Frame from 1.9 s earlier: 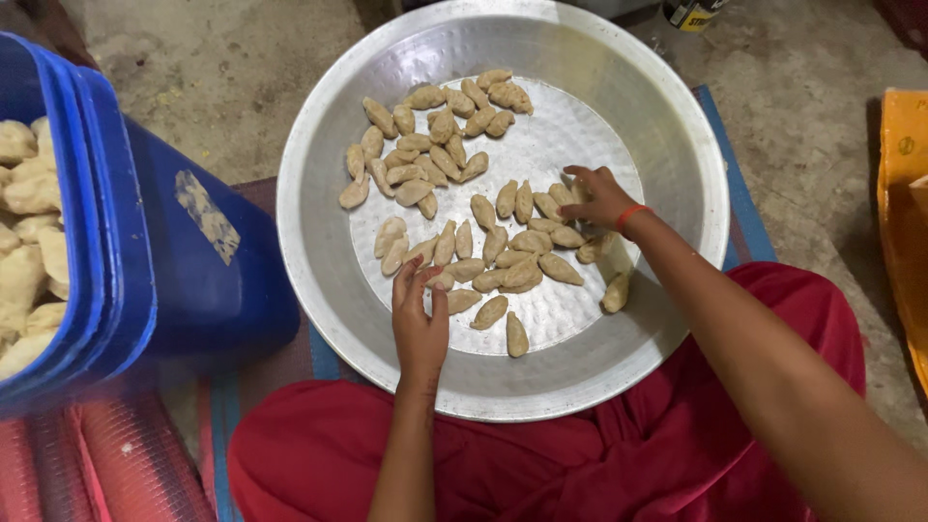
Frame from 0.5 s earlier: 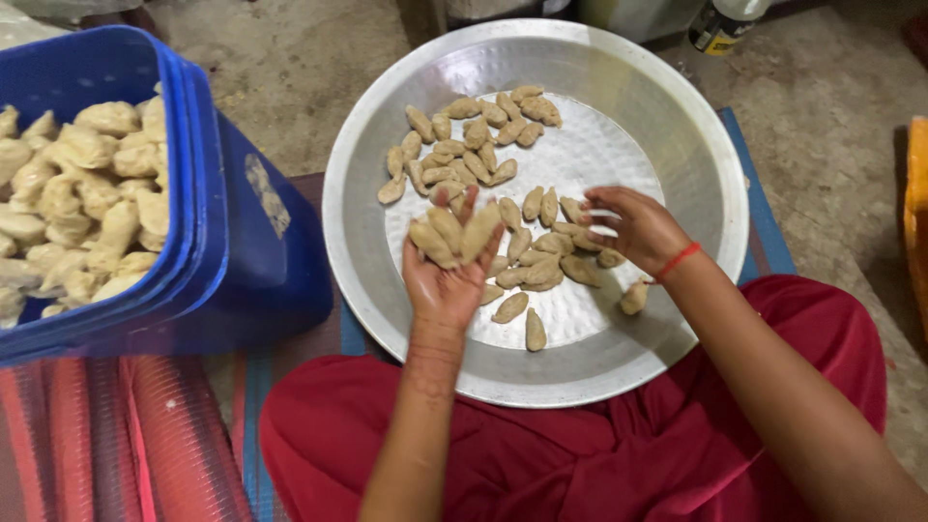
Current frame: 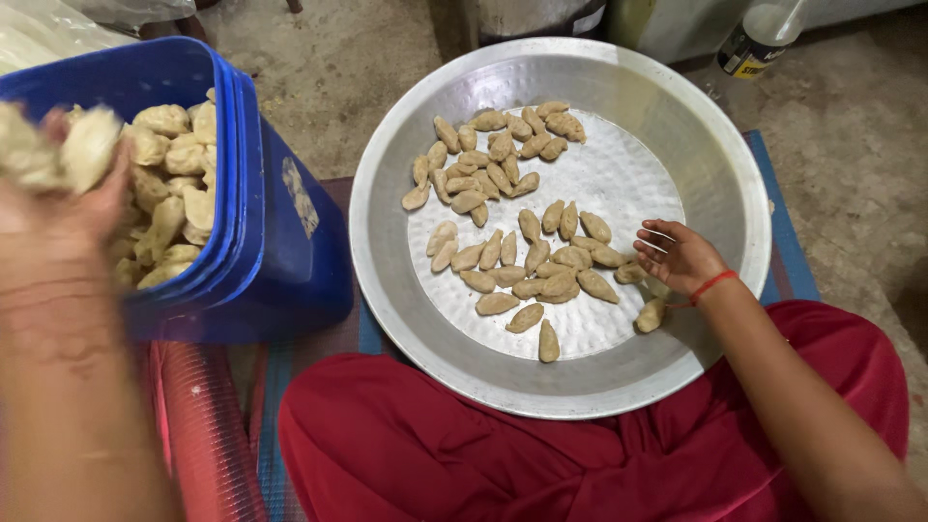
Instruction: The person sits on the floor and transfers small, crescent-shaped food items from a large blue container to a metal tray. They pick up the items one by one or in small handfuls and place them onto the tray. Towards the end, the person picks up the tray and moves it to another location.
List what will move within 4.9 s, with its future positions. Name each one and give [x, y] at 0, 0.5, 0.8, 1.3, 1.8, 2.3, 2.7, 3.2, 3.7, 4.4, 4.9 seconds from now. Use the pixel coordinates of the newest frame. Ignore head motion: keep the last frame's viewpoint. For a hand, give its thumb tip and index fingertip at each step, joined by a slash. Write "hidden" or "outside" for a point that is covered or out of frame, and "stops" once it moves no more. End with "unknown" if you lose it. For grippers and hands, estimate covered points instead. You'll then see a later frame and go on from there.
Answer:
handful of beige crescent pastries: [615, 271] [615, 271] [611, 277] [647, 276] [612, 283] [573, 275] [508, 294] [373, 144] [61, 160] hidden hidden
right hand: [658, 225]/[647, 228] [645, 227]/[639, 223] [589, 287]/[585, 240] [649, 268]/[647, 249] [600, 304]/[594, 268] [562, 270]/[566, 237] [559, 272]/[549, 256] [602, 280]/[595, 275] [595, 283]/[591, 278] [596, 282]/[590, 278] [593, 239]/[594, 234]

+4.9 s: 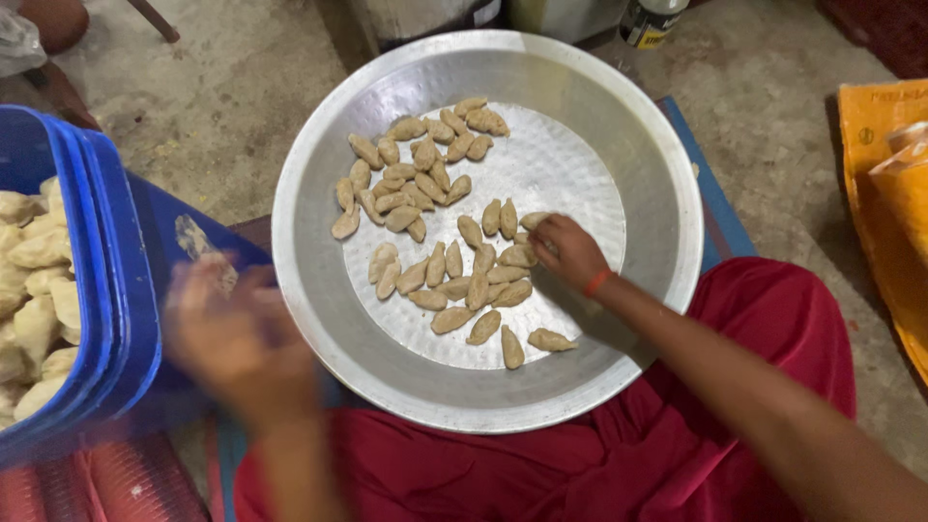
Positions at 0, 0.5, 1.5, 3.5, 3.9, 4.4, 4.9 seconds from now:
handful of beige crescent pastries: [512, 219] [525, 220] [458, 324] hidden hidden hidden hidden
handful of beige crescent pastries: [516, 258] [516, 258] [516, 258] [516, 258] [518, 273] [525, 280] [539, 282]
left hand: [262, 300]/[262, 288] [415, 291]/[418, 280] [420, 300]/[455, 279] [83, 316]/[52, 291] [454, 314]/[453, 304] [454, 313]/[456, 307] [449, 309]/[451, 304]
right hand: [534, 246]/[533, 240] [548, 255]/[504, 227] [470, 310]/[461, 289] [546, 283]/[543, 276] [509, 294]/[503, 249] [521, 292]/[529, 276] [531, 275]/[529, 251]

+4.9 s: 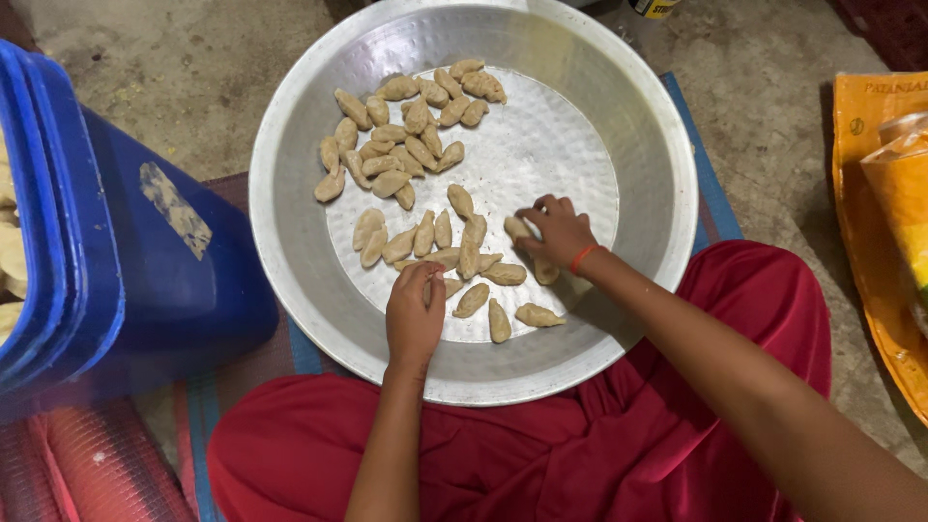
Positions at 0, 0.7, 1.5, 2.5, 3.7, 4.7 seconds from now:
handful of beige crescent pastries: [532, 249] [559, 312] [436, 293] outside hidden hidden
handful of beige crescent pastries: [483, 264] [483, 264] [483, 264] [483, 264] [481, 265] [545, 276]
left hand: [438, 273]/[440, 269] [437, 277]/[441, 273] [404, 260]/[428, 241] outside [444, 277]/[445, 272] [449, 277]/[452, 272]
right hand: [521, 244]/[521, 219] [558, 327]/[543, 306] [502, 222]/[490, 208] [527, 264]/[525, 249] [483, 270]/[475, 245] [552, 295]/[532, 271]

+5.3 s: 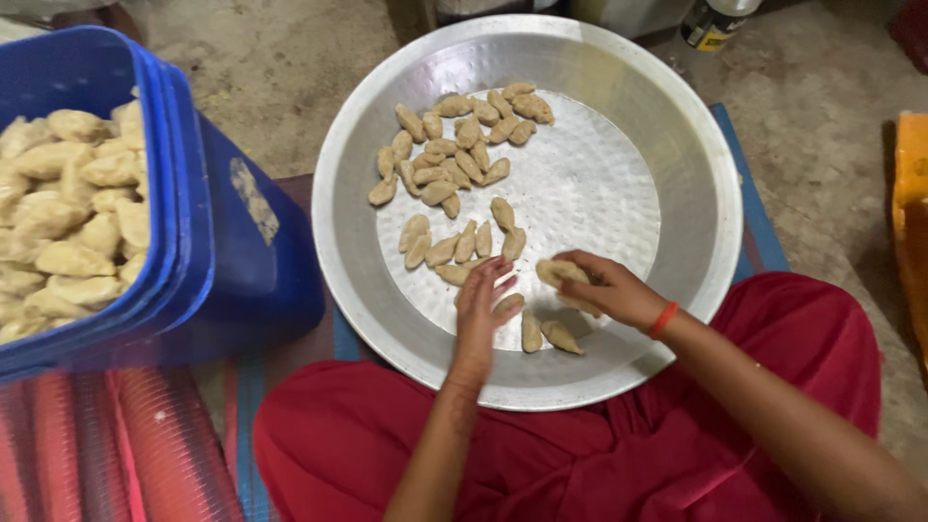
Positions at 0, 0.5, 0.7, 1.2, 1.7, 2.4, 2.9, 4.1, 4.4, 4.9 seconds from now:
handful of beige crescent pastries: [568, 283] [437, 271] [319, 187] [49, 135] [92, 86] hidden hidden hidden hidden hidden
handful of beige crescent pastries: [522, 320] [522, 320] [522, 320] [522, 320] [522, 320] [518, 316] [531, 317] [498, 277] [482, 277] [120, 170]
left hand: [486, 272]/[500, 262] [411, 240]/[427, 225] [285, 149]/[317, 127] [22, 103]/[54, 116] [297, 130]/[289, 102] [453, 273]/[454, 259] [458, 270]/[460, 260] [463, 269]/[499, 248] [434, 270]/[461, 240] [131, 157]/[112, 128]
right hand: [562, 288]/[552, 266] [528, 254]/[523, 213] [550, 265]/[545, 250] [564, 276]/[559, 271] [549, 277]/[546, 267] [509, 319]/[490, 302] [545, 333]/[548, 312] [491, 298]/[487, 253] [573, 235]/[558, 225] [579, 261]/[581, 243]

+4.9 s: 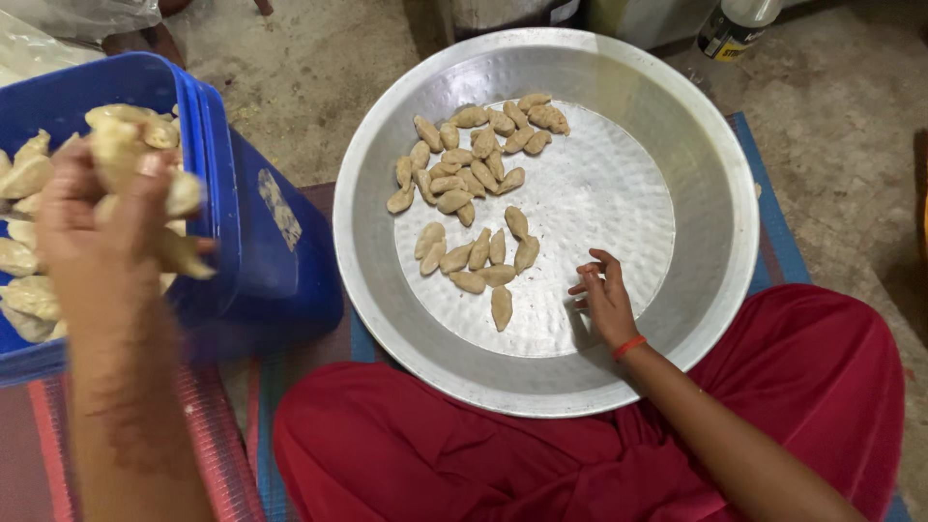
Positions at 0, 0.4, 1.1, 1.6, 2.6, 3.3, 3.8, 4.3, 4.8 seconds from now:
handful of beige crescent pastries: [516, 249] [516, 249] [499, 237] [546, 255] [552, 265] [419, 204] [89, 226] hidden hidden
handful of beige crescent pastries: hidden hidden hidden hidden hidden [511, 299] [511, 299] [511, 299] [537, 292]
left hand: [154, 167]/[138, 140] [250, 168]/[218, 139] [276, 139]/[247, 107] [274, 142]/[243, 111] [507, 240]/[517, 221] [368, 178]/[395, 144] outside [505, 276]/[471, 239] [553, 312]/[537, 270]
right hand: [589, 271]/[591, 253] [567, 280]/[570, 263] [488, 280]/[487, 223] [559, 217]/[565, 202] [550, 268]/[545, 234] [587, 276]/[580, 277] [577, 283]/[574, 281] [567, 293]/[565, 288] [570, 293]/[567, 289]

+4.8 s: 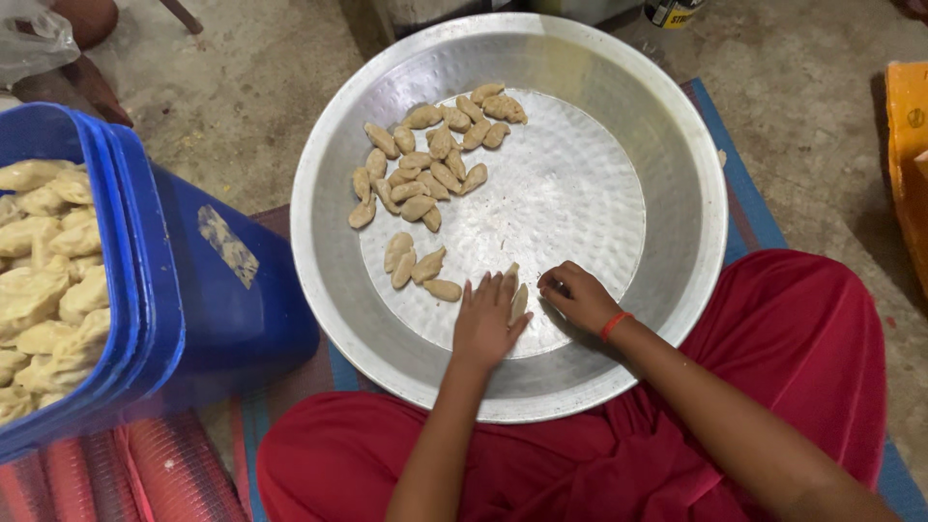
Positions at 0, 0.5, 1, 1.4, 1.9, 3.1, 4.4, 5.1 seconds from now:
handful of beige crescent pastries: [512, 294] [515, 293] [491, 286] [516, 321] [541, 327] [200, 209] hidden hidden
handful of beige crescent pastries: [416, 267] [416, 267] [416, 267] [416, 267] [416, 267] [416, 267] [395, 267] [438, 284]
left hand: [530, 313]/[509, 273] [512, 310]/[512, 278] [485, 284]/[493, 278] [504, 333]/[509, 295] [551, 346]/[530, 304] [140, 212]/[226, 184] [224, 232]/[143, 165] [220, 231]/[149, 172]
right hand: [544, 291]/[542, 288] [547, 295]/[544, 291] [546, 297]/[544, 292] [548, 296]/[546, 292] [545, 299]/[543, 294] [542, 298]/[540, 295] [404, 287]/[380, 254] [442, 278]/[439, 270]

